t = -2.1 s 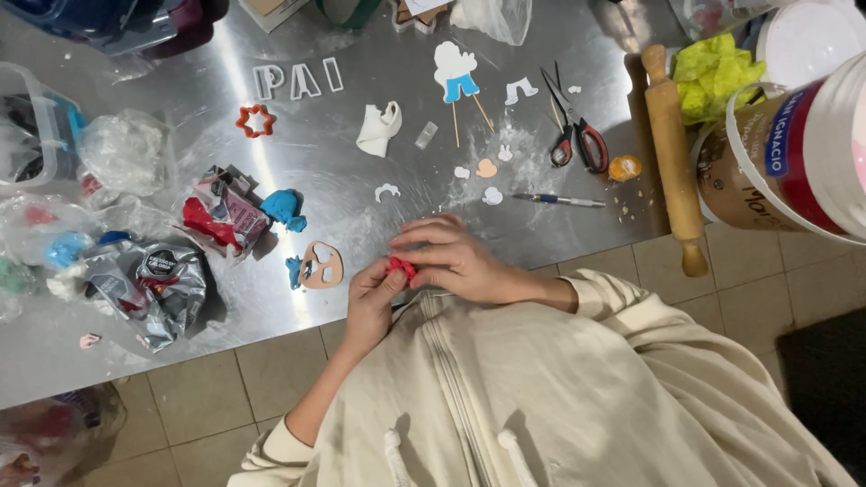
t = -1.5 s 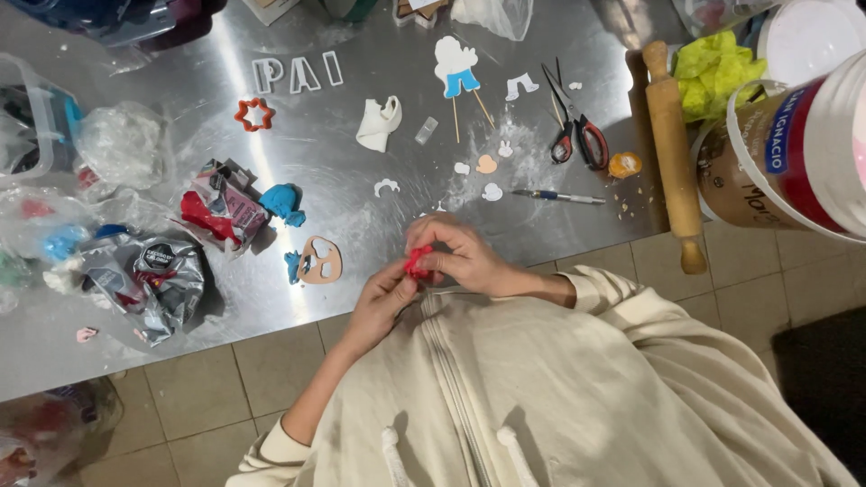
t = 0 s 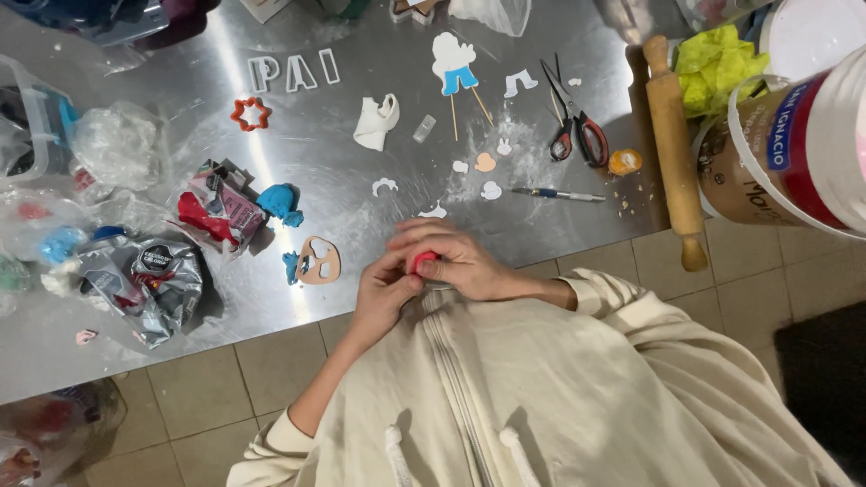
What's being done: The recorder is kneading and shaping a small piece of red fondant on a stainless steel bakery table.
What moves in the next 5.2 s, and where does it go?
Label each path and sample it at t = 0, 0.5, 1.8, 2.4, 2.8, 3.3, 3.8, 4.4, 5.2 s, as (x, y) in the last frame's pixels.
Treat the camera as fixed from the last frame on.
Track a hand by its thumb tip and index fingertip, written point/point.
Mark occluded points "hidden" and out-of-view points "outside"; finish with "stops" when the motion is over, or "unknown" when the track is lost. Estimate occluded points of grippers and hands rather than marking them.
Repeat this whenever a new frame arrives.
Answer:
left hand: (421, 279)/(423, 260) (410, 264)/(406, 269) (409, 278)/(404, 266) (410, 271)/(408, 257) (398, 258)/(408, 260) (410, 266)/(422, 250) (427, 271)/(423, 267) (422, 272)/(418, 267) (411, 260)/(429, 251)
right hand: (417, 271)/(409, 268) (412, 298)/(388, 231) (417, 279)/(409, 248) (426, 266)/(421, 246) (426, 284)/(416, 255) (423, 256)/(416, 239) (422, 266)/(416, 250) (427, 258)/(429, 250) (426, 265)/(413, 244)

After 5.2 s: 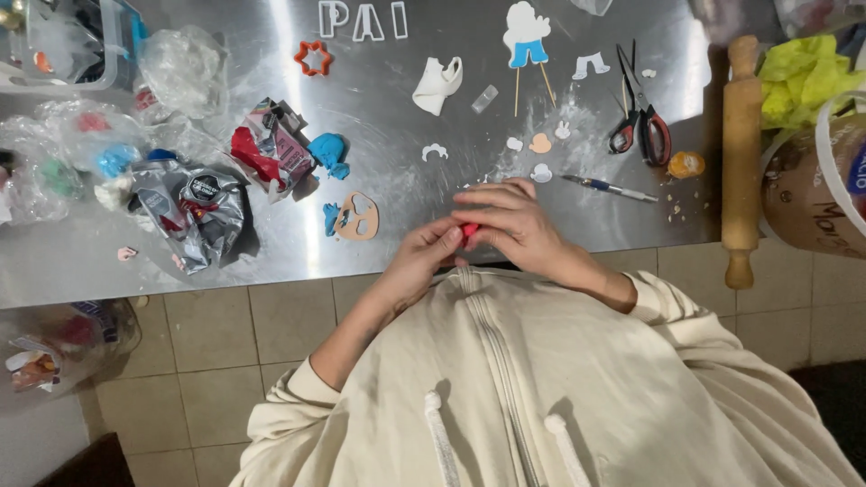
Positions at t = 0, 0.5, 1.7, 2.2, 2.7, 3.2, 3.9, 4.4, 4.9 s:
small piece of red fondant: (470, 233) (465, 224) (469, 230) (472, 229) (478, 239) (461, 235) (482, 223) (456, 219) (471, 227)
left hand: (455, 230)/(473, 225) (466, 234)/(461, 236) (472, 241)/(468, 224) (455, 236)/(471, 229) (481, 259)/(473, 228) (465, 232)/(465, 237) (488, 251)/(467, 224) (457, 227)/(445, 239) (472, 242)/(461, 239)
right hand: (474, 236)/(463, 213) (473, 223)/(467, 215) (494, 240)/(454, 227) (469, 236)/(457, 218) (494, 235)/(454, 230) (461, 278)/(445, 200) (480, 229)/(478, 220) (471, 245)/(470, 194) (480, 237)/(480, 217)

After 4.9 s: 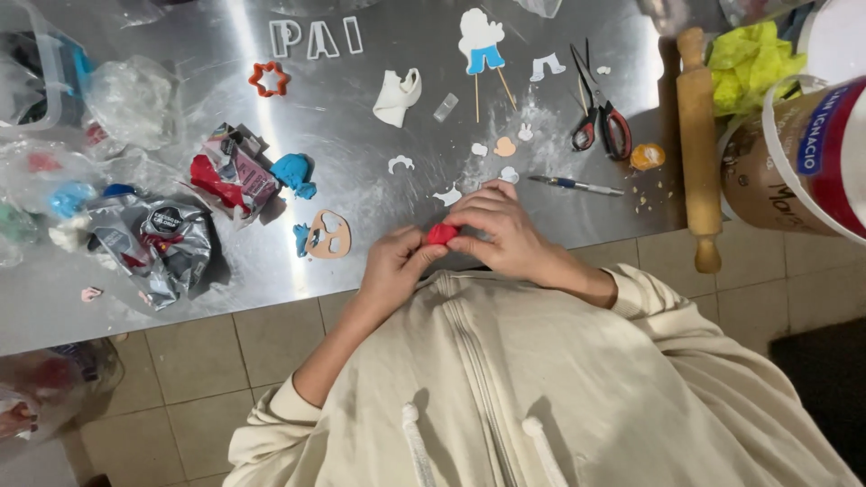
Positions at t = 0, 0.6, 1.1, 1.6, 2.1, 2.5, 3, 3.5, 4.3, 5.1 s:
small piece of red fondant: (441, 235) (440, 237) (437, 240) (442, 247) (437, 236) (446, 237) (441, 242) (441, 242) (436, 252) (442, 247)
left hand: (444, 250)/(433, 248) (434, 248)/(433, 226) (433, 248)/(426, 231) (448, 264)/(432, 252) (439, 246)/(433, 245) (437, 254)/(430, 236) (446, 257)/(438, 240) (433, 242)/(432, 244) (432, 236)/(425, 253) (447, 268)/(437, 237)
right hand: (451, 245)/(449, 225) (447, 253)/(453, 233) (444, 252)/(442, 229) (447, 251)/(452, 241) (445, 257)/(439, 222) (447, 248)/(448, 232) (449, 249)/(448, 233) (441, 257)/(453, 240) (445, 266)/(458, 245) (453, 256)/(457, 246)

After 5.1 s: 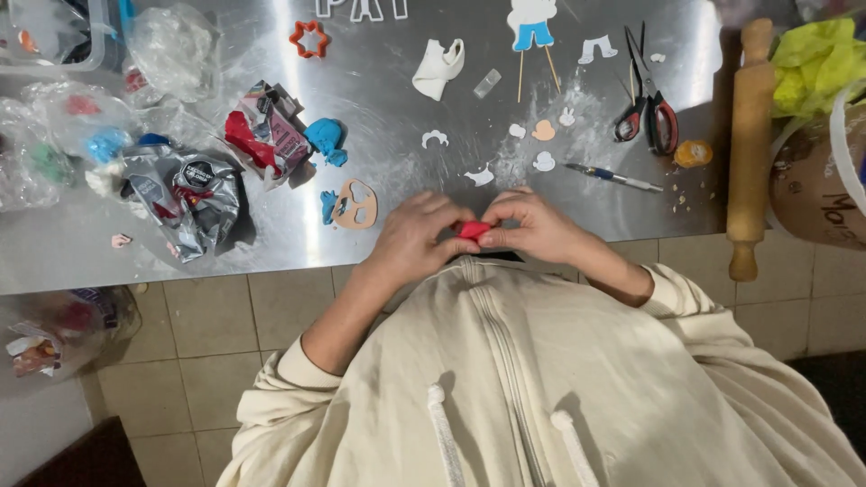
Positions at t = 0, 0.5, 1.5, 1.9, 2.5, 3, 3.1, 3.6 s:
small piece of red fondant: (474, 230) (474, 225) (530, 236) (584, 234) (566, 235) hidden hidden hidden
left hand: (478, 251)/(470, 218) (480, 232)/(463, 228) (523, 238)/(515, 245) (577, 248)/(583, 217) (583, 215)/(575, 230) (709, 167)/(692, 151) (691, 168)/(685, 158) (704, 167)/(702, 157)
right hand: (483, 240)/(487, 231) (471, 249)/(480, 215) (542, 251)/(544, 229) (587, 245)/(598, 229) (718, 162)/(728, 147) (708, 169)/(723, 154) (713, 170)/(726, 154) (714, 168)/(733, 153)

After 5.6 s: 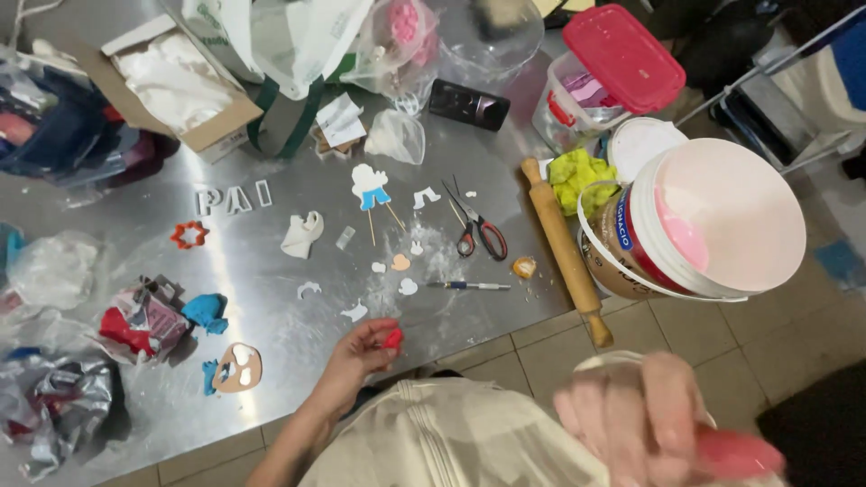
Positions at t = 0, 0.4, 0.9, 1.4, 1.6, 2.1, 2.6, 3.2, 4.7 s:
small piece of red fondant: (392, 338) (395, 349) (376, 341) (381, 344) (381, 345) (385, 348) (387, 350) (385, 364) (400, 338)
left hand: (393, 353)/(396, 327) (396, 359)/(401, 335) (377, 351)/(379, 332) (382, 352)/(379, 340) (383, 355)/(377, 336) (380, 353)/(372, 358) (382, 357)/(377, 359) (381, 358)/(373, 372) (382, 345)/(395, 355)
right hand: (739, 466)/(671, 457) (436, 360)/(436, 348) (472, 322)/(474, 315) (384, 354)/(388, 338) (386, 353)/(390, 341) (389, 354)/(393, 347) (391, 356)/(392, 357) (388, 375)/(388, 374) (402, 344)/(401, 336)

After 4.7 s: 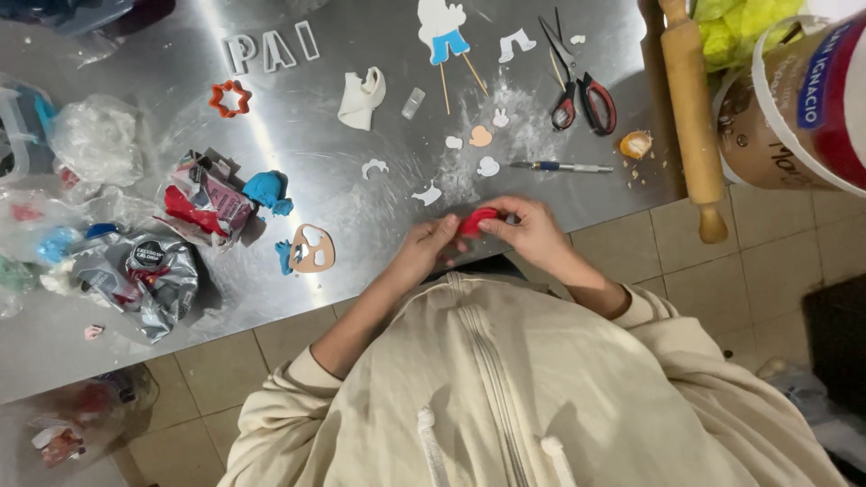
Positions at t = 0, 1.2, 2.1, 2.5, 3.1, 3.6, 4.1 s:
small piece of red fondant: (478, 219) (471, 220) (439, 215) (447, 214) (474, 219) (499, 224) (510, 225)
left hand: (457, 225)/(471, 236) (474, 235)/(464, 210) (447, 224)/(446, 216) (455, 221)/(457, 216) (481, 226)/(482, 222) (505, 233)/(507, 227) (517, 234)/(517, 227)
right hand: (480, 227)/(479, 216) (481, 224)/(478, 207) (530, 230)/(532, 209) (578, 364)/(582, 331) (619, 414)/(618, 374) (676, 409)/(670, 373) outside/(785, 438)

